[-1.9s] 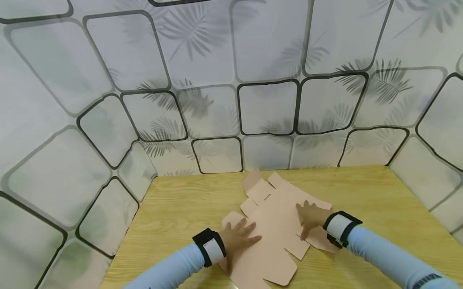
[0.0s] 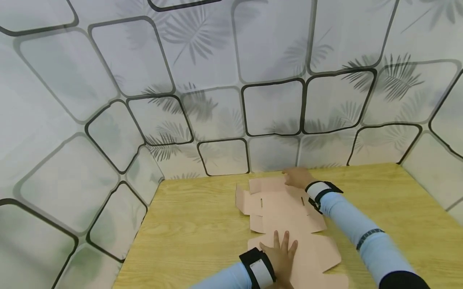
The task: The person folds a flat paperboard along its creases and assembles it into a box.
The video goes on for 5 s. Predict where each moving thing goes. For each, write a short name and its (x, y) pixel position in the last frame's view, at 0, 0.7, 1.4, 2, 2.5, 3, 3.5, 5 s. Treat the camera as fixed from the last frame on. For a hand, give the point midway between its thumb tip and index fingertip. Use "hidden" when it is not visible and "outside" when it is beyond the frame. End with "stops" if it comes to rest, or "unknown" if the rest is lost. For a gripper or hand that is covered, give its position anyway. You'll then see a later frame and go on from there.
pink paperboard box blank: (287, 230) (290, 217) (287, 219) (287, 220) (286, 224) stops
left hand: (297, 259) (295, 241) unknown
right hand: (284, 179) (290, 184) (292, 182) (292, 183) (290, 184) (291, 185) stops

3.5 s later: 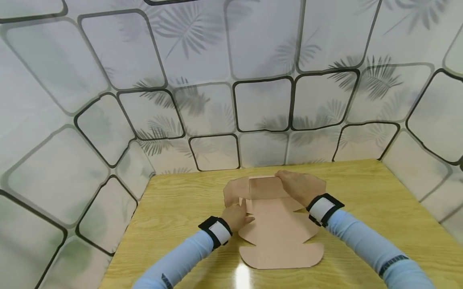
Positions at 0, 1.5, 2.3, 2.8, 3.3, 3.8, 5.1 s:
left hand: (249, 208) (258, 210) (231, 186) (242, 182) (252, 185) (256, 185) (257, 184)

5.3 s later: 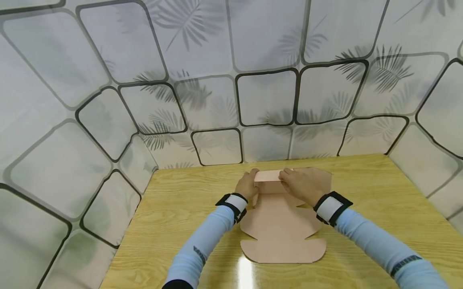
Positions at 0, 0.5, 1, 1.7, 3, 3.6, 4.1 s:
left hand: (258, 179) (258, 179) (257, 184) (257, 190) (256, 177) (255, 173) (254, 172)
right hand: (282, 181) (281, 183) (282, 186) (282, 192) (282, 182) (278, 174) (290, 165)

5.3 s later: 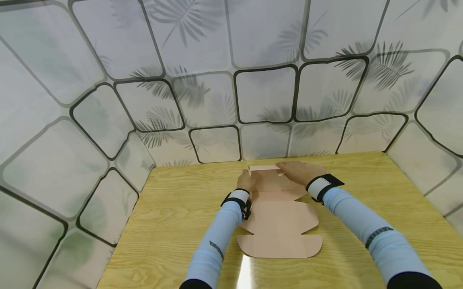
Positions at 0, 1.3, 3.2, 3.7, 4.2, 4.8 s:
right hand: (276, 172) (295, 176) (285, 187) (316, 147) unknown

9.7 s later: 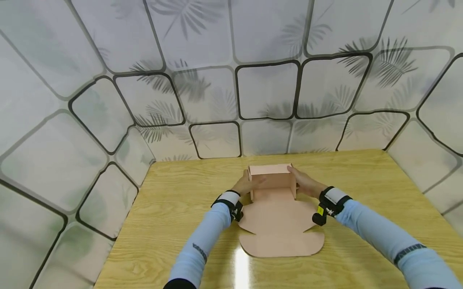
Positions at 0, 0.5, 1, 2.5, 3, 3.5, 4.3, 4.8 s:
pink paperboard box blank: (277, 210) (277, 211) (276, 211) (275, 209) (275, 210) (270, 208) (268, 187) (266, 182)
left hand: (255, 170) (252, 172) (252, 176) (262, 181) (276, 251) (265, 230) (233, 179) (230, 172)
right hand: (289, 166) (290, 171) (292, 174) (271, 173) (272, 166) (279, 170) (303, 180) (306, 193)

